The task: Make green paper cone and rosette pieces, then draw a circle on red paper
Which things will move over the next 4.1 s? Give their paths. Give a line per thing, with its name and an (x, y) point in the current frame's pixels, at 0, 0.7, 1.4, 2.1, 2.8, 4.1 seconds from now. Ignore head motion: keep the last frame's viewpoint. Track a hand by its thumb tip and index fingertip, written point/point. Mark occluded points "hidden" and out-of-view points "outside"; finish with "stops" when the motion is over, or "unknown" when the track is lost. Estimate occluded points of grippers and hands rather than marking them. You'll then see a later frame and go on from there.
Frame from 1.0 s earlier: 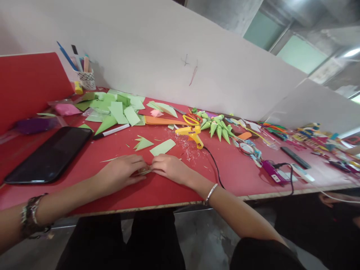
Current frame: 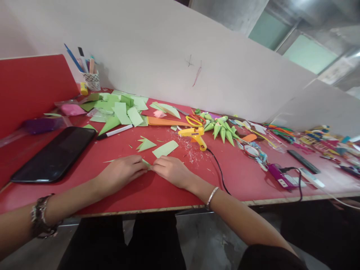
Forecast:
light green paper piece: (147, 164) (148, 167) (144, 163) (144, 163) (144, 163) (148, 146)
left hand: (144, 171)/(146, 172) (144, 166)/(144, 170) (142, 169)/(143, 172) (138, 169)/(141, 171) (137, 171)/(141, 172) (149, 146)/(138, 160)
right hand: (153, 171)/(153, 171) (152, 165)/(151, 167) (151, 167)/(152, 169) (149, 169)/(151, 170) (150, 168)/(152, 167) (160, 149)/(159, 151)

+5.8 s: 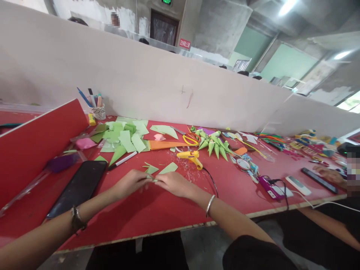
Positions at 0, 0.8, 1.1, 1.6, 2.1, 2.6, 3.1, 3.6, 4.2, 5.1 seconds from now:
light green paper piece: (151, 179) (155, 190) (151, 185) (154, 191) (153, 191) (134, 173) (130, 170) (128, 171) (124, 172) (124, 172)
thin wooden stick: (155, 181) (158, 191) (153, 186) (156, 192) (157, 194) (166, 171) (144, 165) (160, 153) (161, 168) (160, 178)
light green paper piece: (151, 170) (151, 170) (151, 170) (151, 170) (151, 170) (151, 170) (151, 170) (154, 168) (152, 173) (153, 190)
left hand: (152, 180)/(150, 188) (153, 191)/(152, 193) (154, 181)/(151, 194) (152, 194)/(144, 196) (151, 192)/(143, 196) (134, 177)/(129, 176) (132, 170)/(126, 156) (142, 174)/(138, 161) (147, 173)/(147, 176) (154, 186)/(152, 193)
right hand: (155, 183)/(158, 186) (156, 191)/(162, 200) (158, 185)/(159, 187) (155, 193)/(161, 201) (154, 194)/(162, 201) (170, 179)/(173, 186) (155, 172)/(147, 165) (154, 167)/(153, 161) (156, 177)/(159, 184) (159, 185)/(161, 192)

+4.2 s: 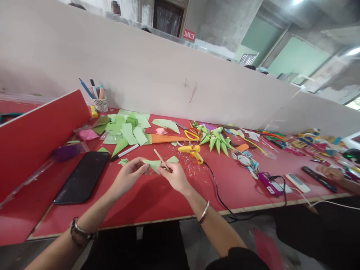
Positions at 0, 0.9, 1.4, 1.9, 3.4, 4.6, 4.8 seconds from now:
thin wooden stick: (162, 160) (161, 170) (159, 196) (156, 187) (160, 183) stops
light green paper piece: (153, 164) (154, 181) (160, 181) (158, 181) (156, 179) (157, 182) (158, 181)
left hand: (149, 164)/(149, 167) (156, 177)/(153, 184) (157, 186)/(158, 189) (157, 180)/(163, 179) (156, 185)/(157, 185) (157, 182)/(156, 185) (157, 182)/(156, 184)
right hand: (157, 169)/(160, 175) (160, 176)/(161, 183) (167, 185)/(168, 188) (161, 188)/(163, 185) (162, 185)/(160, 186) (161, 182)/(161, 184) (161, 182)/(161, 182)

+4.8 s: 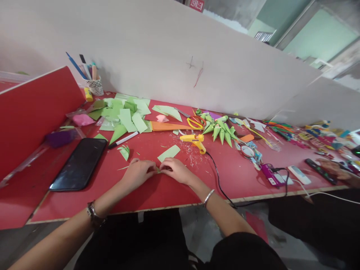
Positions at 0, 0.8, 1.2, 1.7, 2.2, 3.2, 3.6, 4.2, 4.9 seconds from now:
thin wooden stick: (160, 171) (160, 171) (161, 170) (160, 166) (159, 166) (158, 166) (161, 163) (159, 162) (176, 169)
light green paper piece: (157, 171) (155, 169) (155, 166) (154, 164) (153, 163) (152, 166) (158, 160) (155, 162) hidden
left hand: (157, 171)/(156, 173) (157, 171)/(156, 167) (157, 170)/(157, 167) (157, 167)/(158, 167) (158, 166)/(157, 169) (155, 167)/(152, 174) (152, 162)/(153, 165) (153, 163)/(148, 167) (152, 148)/(158, 147)
right hand: (161, 171)/(160, 172) (162, 171)/(164, 173) (163, 171)/(164, 172) (164, 169)/(162, 169) (162, 167)/(164, 168) (164, 166)/(163, 167) (163, 162)/(165, 170) (165, 163)/(163, 163) (159, 152)/(162, 161)

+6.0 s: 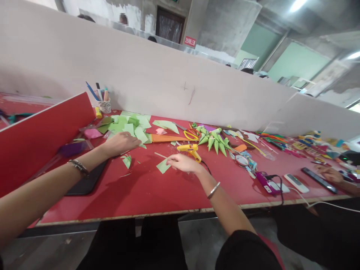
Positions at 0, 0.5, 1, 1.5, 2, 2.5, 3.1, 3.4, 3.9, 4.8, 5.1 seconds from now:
thin wooden stick: (163, 156) (147, 149) stops
light green paper piece: hidden (138, 145) (147, 159) (148, 162) (149, 169) (155, 171) (155, 173) (154, 173) (155, 172) (153, 178) (154, 176)
left hand: (137, 144)/(138, 146) (139, 147)/(145, 148) (149, 163)/(154, 164) (147, 165)/(153, 158) (143, 170)/(147, 175) (133, 173)/(137, 171) (77, 183)/(74, 168) (76, 182)/(73, 167) (76, 179)/(72, 166) (153, 184)/(156, 173) (153, 181)/(155, 177)
right hand: (167, 162)/(168, 167) (153, 141)/(154, 129) (151, 158)/(155, 152) (153, 167)/(150, 167) (156, 171)/(154, 172) (161, 172)/(158, 174) (161, 174)/(158, 175) (161, 174)/(158, 175) (161, 175)/(157, 175) stops

